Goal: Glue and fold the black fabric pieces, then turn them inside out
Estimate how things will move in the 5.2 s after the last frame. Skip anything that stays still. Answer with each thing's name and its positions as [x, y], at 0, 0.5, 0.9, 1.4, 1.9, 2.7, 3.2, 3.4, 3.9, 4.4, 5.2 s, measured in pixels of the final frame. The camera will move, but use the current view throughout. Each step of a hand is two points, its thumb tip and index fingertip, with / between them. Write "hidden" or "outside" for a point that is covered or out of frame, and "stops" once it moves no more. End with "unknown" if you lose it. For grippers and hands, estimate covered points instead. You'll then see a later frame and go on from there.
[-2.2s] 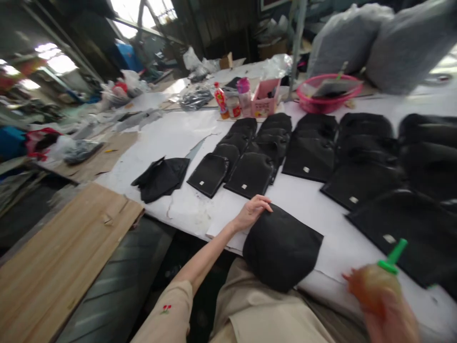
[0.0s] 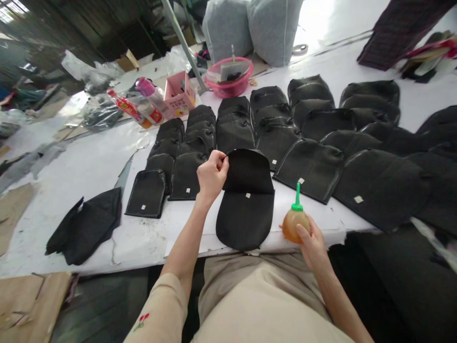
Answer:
amber glue bottle with green nozzle: [296, 224] [296, 224] [295, 223] [295, 224] [302, 222] [307, 228] [304, 227] [305, 222] [303, 198] [299, 192] [288, 191]
left hand: [227, 158]/[226, 161] [241, 178]/[236, 170] [249, 196]/[251, 192] [247, 187]/[249, 190] [223, 178]/[225, 177] [271, 226]/[270, 206] [269, 227]/[271, 214] [269, 224]/[271, 214] [268, 227]/[267, 217] [269, 227]/[266, 217] unknown
right hand: [296, 222]/[294, 215] [295, 223]/[294, 215] [295, 223]/[293, 215] [295, 222]/[293, 214] [308, 224]/[298, 213] [299, 233]/[304, 218] [297, 233]/[304, 219] [298, 228]/[305, 214] [297, 203]/[309, 190] [291, 199]/[309, 181] [283, 196]/[292, 182]

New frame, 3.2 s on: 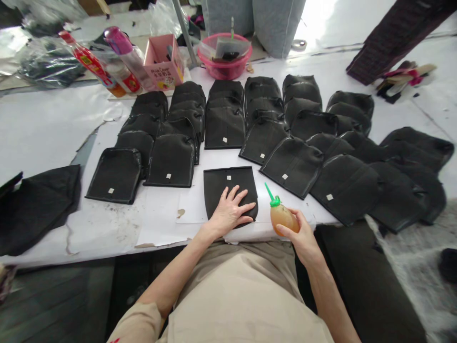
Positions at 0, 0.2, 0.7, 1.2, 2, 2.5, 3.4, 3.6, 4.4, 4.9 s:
amber glue bottle with green nozzle: [283, 218] [285, 214] [285, 192] [283, 186] [274, 184] [273, 184] [277, 194] [277, 198] [281, 216] [283, 225]
right hand: [276, 224]/[283, 211] [278, 219]/[285, 207] [280, 197]/[291, 185] [275, 192]/[293, 177] [268, 189]/[278, 176] [269, 189]/[276, 175] [271, 198]/[279, 184] [272, 203]/[281, 189] [276, 221]/[286, 206] [277, 230]/[288, 215]

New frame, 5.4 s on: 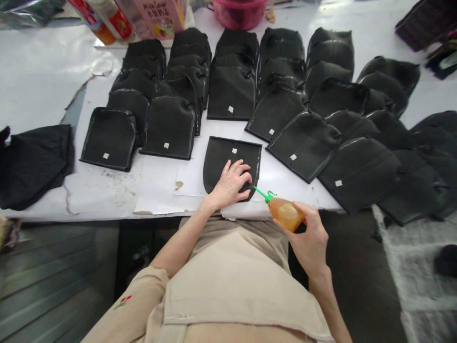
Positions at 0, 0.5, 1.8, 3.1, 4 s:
amber glue bottle with green nozzle: [284, 212] [281, 221] [330, 223] [295, 221] [294, 225]
left hand: [247, 190]/[249, 185] [247, 190]/[249, 184] [247, 195]/[252, 182] [261, 188]/[261, 176] [258, 188]/[261, 175]
right hand: [277, 218]/[293, 204] [276, 226]/[290, 213] [354, 237]/[318, 209] [285, 227]/[305, 217] [285, 230]/[304, 220]

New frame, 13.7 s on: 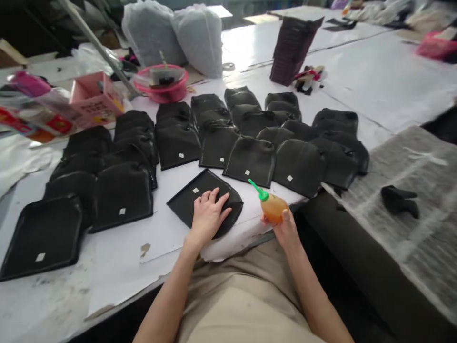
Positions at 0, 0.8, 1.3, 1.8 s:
amber glue bottle with green nozzle: [273, 208] [279, 227] [274, 226] [272, 228]
left hand: [229, 207]/[228, 195] [230, 204]/[226, 191] [230, 204]/[224, 190] [233, 231]/[226, 202]
right hand: [285, 209]/[272, 201] [275, 236]/[285, 217] [268, 236]/[279, 216] [267, 238]/[277, 218]

